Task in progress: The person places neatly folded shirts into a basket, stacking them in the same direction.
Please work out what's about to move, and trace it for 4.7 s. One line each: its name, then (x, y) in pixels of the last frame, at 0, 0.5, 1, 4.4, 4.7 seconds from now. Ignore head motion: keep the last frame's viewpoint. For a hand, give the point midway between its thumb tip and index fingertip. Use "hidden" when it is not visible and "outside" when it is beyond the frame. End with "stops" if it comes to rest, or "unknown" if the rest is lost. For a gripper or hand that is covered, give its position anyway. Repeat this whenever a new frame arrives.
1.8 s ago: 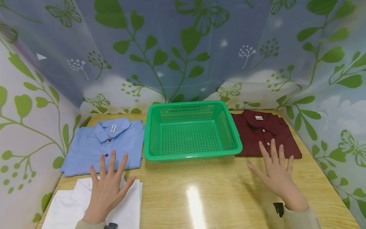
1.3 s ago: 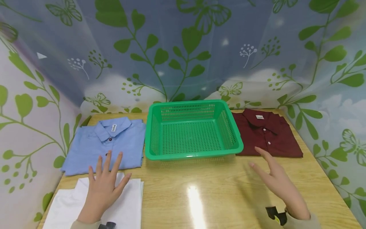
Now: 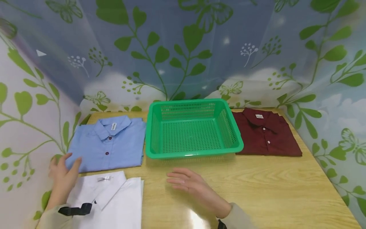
white folded shirt: (96, 210) (96, 210) (96, 210) (163, 189) (174, 170)
left hand: (80, 154) (75, 156) (74, 165) unknown
right hand: (176, 172) (153, 163) (149, 162) (209, 153) (221, 139)

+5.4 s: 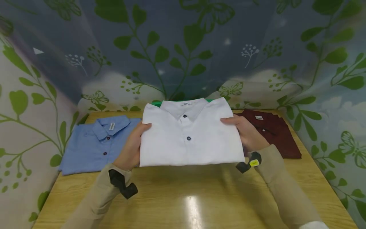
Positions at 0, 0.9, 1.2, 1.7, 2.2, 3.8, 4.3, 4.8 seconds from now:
left hand: (153, 120) (160, 117) (161, 119) (168, 123) (169, 127) unknown
right hand: (217, 116) (213, 114) (214, 114) (213, 114) (212, 115) (210, 128) (210, 130) (202, 118)

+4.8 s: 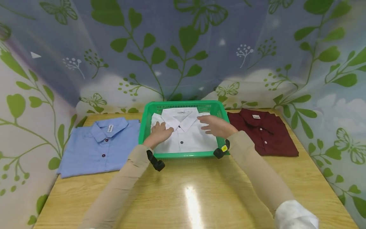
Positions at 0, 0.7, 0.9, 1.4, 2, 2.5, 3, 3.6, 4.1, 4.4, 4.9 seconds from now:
right hand: (199, 118) (202, 115) (202, 115) (203, 117) (207, 107) (222, 108) (258, 111) (301, 126) (299, 139) (294, 142) (288, 145)

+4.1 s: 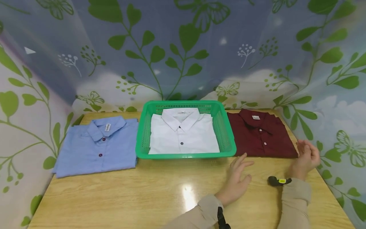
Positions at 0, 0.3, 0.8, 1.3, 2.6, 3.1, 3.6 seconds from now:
maroon folded shirt: (262, 135) (262, 135) (262, 135) (263, 143) (272, 174) stops
left hand: (248, 165) (245, 163) (236, 159) (238, 168) (240, 202) (237, 180) (235, 178)
right hand: (298, 141) (294, 143) (287, 147) (291, 154) (309, 183) unknown

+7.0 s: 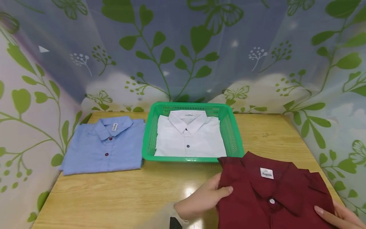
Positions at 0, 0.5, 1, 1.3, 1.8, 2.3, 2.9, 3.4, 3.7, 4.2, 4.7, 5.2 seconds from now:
maroon folded shirt: (273, 207) (241, 194) (213, 184) (204, 169) (198, 140) (195, 129) (192, 133) stops
left hand: (234, 178) (198, 167) (172, 160) (166, 147) (164, 124) (166, 114) (168, 117) (170, 118) (167, 121) (173, 117) (172, 120) (174, 113)

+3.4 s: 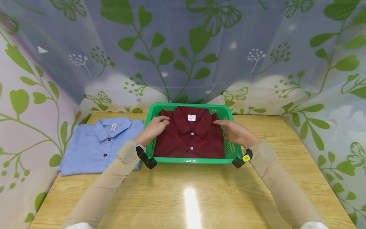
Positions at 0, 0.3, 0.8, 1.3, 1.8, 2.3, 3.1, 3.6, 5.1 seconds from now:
left hand: (169, 119) (165, 121) (171, 118) (170, 121) (173, 114) (181, 114) (181, 118) (174, 117) (121, 152)
right hand: (215, 120) (215, 120) (215, 115) (212, 117) (207, 112) (206, 113) (204, 114) (210, 109) (162, 143)

